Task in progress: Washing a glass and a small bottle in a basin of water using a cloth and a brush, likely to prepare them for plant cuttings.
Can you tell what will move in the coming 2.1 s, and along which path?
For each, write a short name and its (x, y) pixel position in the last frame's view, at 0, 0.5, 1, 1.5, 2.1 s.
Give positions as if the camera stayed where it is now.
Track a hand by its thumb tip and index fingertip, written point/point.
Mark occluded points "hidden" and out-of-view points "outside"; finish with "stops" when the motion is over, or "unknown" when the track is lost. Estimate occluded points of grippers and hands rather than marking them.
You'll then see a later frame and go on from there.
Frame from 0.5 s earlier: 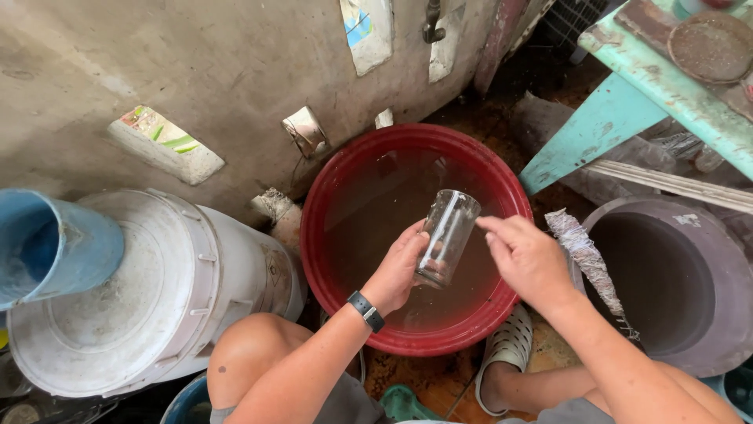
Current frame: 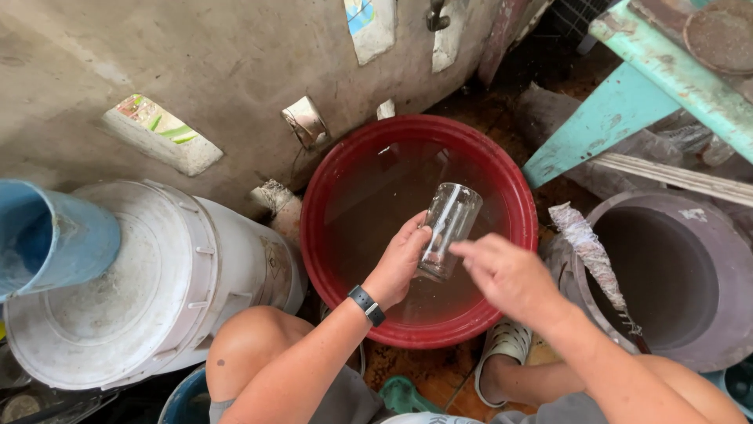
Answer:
right hand: (468, 261)/(451, 251) (496, 230)/(484, 214) (501, 223)/(489, 208) (462, 274)/(448, 267) (488, 235)/(476, 219)

